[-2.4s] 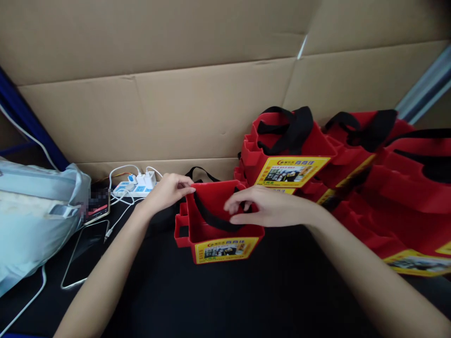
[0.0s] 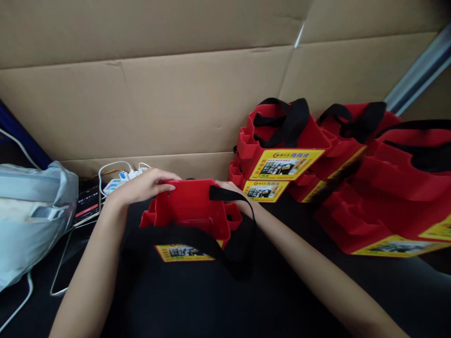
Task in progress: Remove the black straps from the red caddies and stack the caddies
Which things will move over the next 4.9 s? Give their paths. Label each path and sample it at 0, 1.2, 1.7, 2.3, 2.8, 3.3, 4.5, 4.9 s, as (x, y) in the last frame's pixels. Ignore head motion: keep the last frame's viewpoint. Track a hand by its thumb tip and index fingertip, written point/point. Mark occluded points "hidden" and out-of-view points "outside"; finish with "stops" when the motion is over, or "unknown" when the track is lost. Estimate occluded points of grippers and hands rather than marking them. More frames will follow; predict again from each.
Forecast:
red caddy with yellow label: (190, 218) (183, 231) (183, 232) (179, 231) (147, 237) (164, 218) (191, 180) (192, 181)
black strap: (229, 235) (202, 240) (191, 240) (210, 187) (196, 190) (209, 208) (219, 229) (170, 250)
left hand: (176, 187)/(183, 189) (175, 193)/(181, 193) (174, 193)/(182, 193) (169, 194)/(177, 193) (140, 208)/(144, 183) (158, 240)/(157, 232) (190, 190)/(182, 185) (184, 275)/(187, 207)
right hand: (213, 195)/(207, 182) (209, 198)/(198, 197) (206, 202)/(194, 194) (220, 196)/(223, 191) (205, 194)/(207, 180) (212, 216)/(204, 205) (227, 254)/(223, 257) (172, 246)/(164, 247)

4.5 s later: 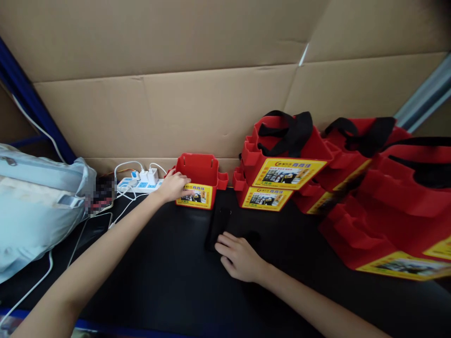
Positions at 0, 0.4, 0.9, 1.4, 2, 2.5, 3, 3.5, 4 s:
red caddy with yellow label: (196, 182) (197, 163) stops
red caddy with yellow label: (285, 155) (285, 155) (285, 155) (257, 188) (216, 235) (209, 242) stops
black strap: (220, 230) (172, 241) (140, 214) (118, 195) (116, 203) stops
black strap: (290, 133) (290, 133) (290, 133) (258, 167) (215, 213) (215, 219) (194, 194) (214, 195) (210, 190)
left hand: (195, 191)/(188, 186) (184, 264)/(190, 205) unknown
right hand: (226, 255)/(222, 257) (175, 239)/(167, 239) (273, 170)/(275, 147) unknown

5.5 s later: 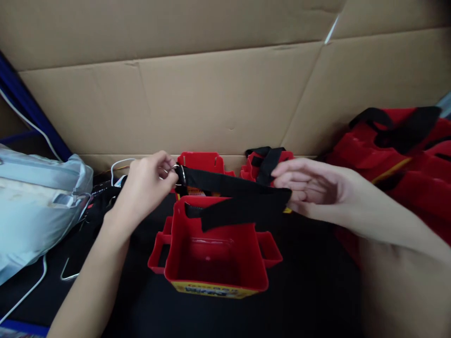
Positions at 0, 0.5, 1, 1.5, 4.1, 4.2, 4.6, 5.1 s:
red caddy with yellow label: (214, 252) (214, 252) (214, 252) (214, 252) (222, 230) (223, 231) (223, 232) (228, 241)
black strap: (233, 192) (221, 222) (226, 223) (235, 187) hidden (200, 247) (237, 204) (223, 195)
left hand: (173, 176)/(177, 172) (202, 196)/(213, 194) (215, 213)/(217, 218) (214, 210)/(205, 219) unknown
right hand: (285, 207)/(276, 180) (229, 195)/(223, 183) (235, 193)/(219, 176) (269, 173)/(260, 157) (233, 202)/(224, 199) (232, 203)/(222, 199) (253, 202)/(243, 194) (236, 174)/(246, 188)

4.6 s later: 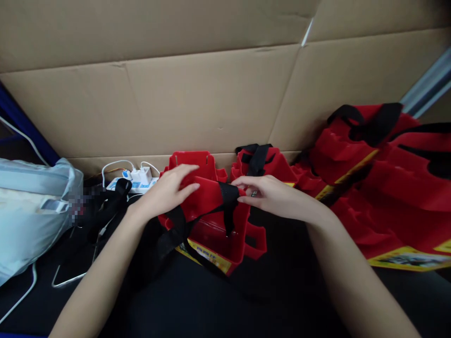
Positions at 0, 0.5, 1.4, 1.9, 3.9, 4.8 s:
red caddy with yellow label: (213, 225) (218, 234) (199, 242) (198, 240) (197, 240) (196, 246)
black strap: (227, 199) (214, 191) (180, 235) (197, 234) hidden (265, 218)
left hand: (195, 182)/(198, 167) (198, 190)/(201, 191) (189, 196)/(189, 197) (188, 196)/(188, 197) (186, 196)/(185, 197) (184, 206)/(191, 190)
right hand: (241, 197)/(232, 190) (225, 170)/(236, 183) (235, 207)/(237, 213) (232, 205)/(226, 213) unknown

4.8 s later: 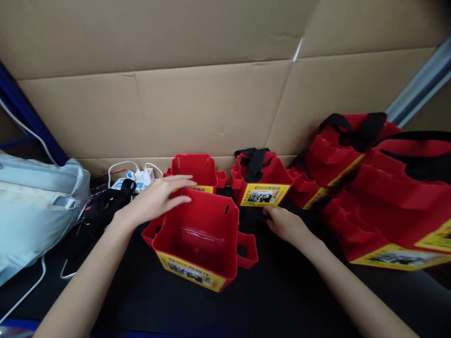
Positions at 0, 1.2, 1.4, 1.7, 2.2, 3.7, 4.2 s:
red caddy with yellow label: (197, 238) (198, 153) (195, 151) stops
red caddy with yellow label: (261, 179) (261, 179) (261, 179) (261, 179) (259, 180) (220, 235) (220, 235)
black strap: (262, 218) (272, 226) (272, 227) (223, 261) hidden hidden hidden
black strap: (254, 162) (254, 162) (254, 162) (254, 162) (253, 162) (215, 206) (227, 197)
left hand: (187, 203)/(193, 189) (180, 164)/(180, 149) (195, 196)/(203, 177) (223, 277)/(233, 231) unknown
right hand: (268, 219)/(265, 213) (273, 232)/(281, 210) (282, 239)/(269, 218) (231, 260)/(209, 250) (257, 193)/(253, 177) (230, 227)/(229, 213) (222, 184)/(229, 201)

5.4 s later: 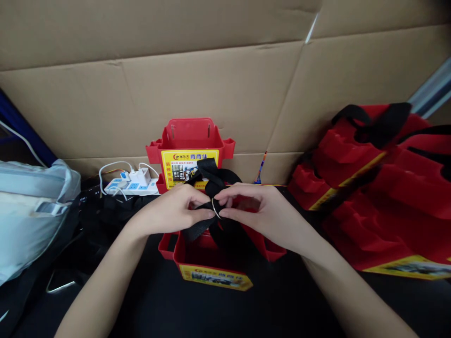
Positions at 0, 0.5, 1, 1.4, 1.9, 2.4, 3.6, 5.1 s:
red caddy with yellow label: (218, 249) (218, 249) (218, 249) (218, 249) (218, 249) (218, 249) (231, 239) (222, 249)
black strap: (215, 208) (217, 211) (237, 200) (222, 221) (223, 222) (221, 203) (240, 185) (231, 205)
left hand: (214, 214)/(200, 221) (219, 212)/(206, 218) (194, 206)/(195, 211) (198, 208)/(208, 214) (202, 209)/(205, 219) (192, 209)/(190, 218) (201, 225)/(213, 232) (185, 204)/(189, 203)
right hand: (221, 209)/(214, 201) (230, 215)/(221, 203) unknown

